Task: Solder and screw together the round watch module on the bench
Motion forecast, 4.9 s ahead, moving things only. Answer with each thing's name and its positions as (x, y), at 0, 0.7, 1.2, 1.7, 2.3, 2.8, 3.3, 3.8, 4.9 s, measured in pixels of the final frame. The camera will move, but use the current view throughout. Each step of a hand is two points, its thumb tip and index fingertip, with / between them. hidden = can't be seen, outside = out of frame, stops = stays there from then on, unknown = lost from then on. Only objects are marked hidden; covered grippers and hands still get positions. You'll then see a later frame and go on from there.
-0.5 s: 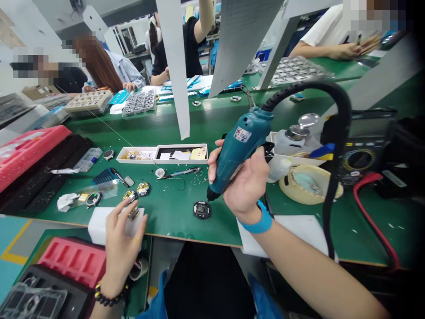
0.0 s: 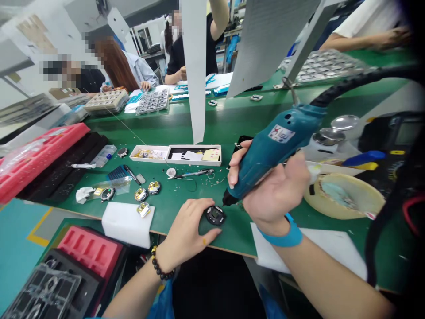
teal electric screwdriver: (272, 149) (247, 161) (239, 163) (234, 172) (259, 157) (252, 163) (240, 168) (203, 175) (255, 156)
left hand: (218, 229)/(215, 205) (217, 230)/(216, 202) (217, 230)/(216, 202) (216, 230)/(215, 207) (214, 216)/(215, 213) (216, 223)/(211, 226) (214, 224)/(211, 227) (213, 225)/(210, 226) (217, 221)/(213, 222)
right hand: (302, 146)/(241, 147) (276, 156)/(224, 156) (264, 160)/(217, 159) (256, 175)/(210, 173) (294, 150)/(233, 155) (281, 162)/(224, 160) (263, 167)/(214, 166) (217, 177)/(187, 177) (288, 148)/(233, 152)

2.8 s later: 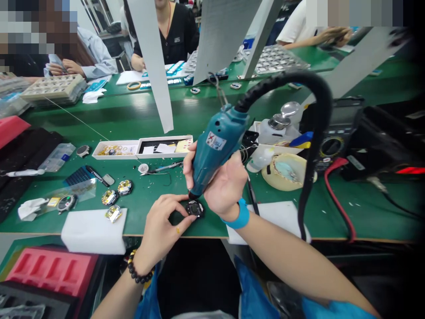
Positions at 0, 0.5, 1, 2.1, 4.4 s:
teal electric screwdriver: (215, 151) (205, 157) (170, 169) (219, 142) (244, 134)
black round watch module: (195, 209) (195, 209) (186, 211) (183, 216) (190, 223)
left hand: (192, 214)/(188, 218) (191, 214)/(188, 218) (190, 216)/(187, 218) (193, 211)/(189, 213) (71, 151)/(60, 151)
right hand: (240, 147)/(190, 150) (225, 153)/(181, 157) (182, 168)/(155, 172) (246, 132)/(198, 141) (280, 116)/(222, 127)

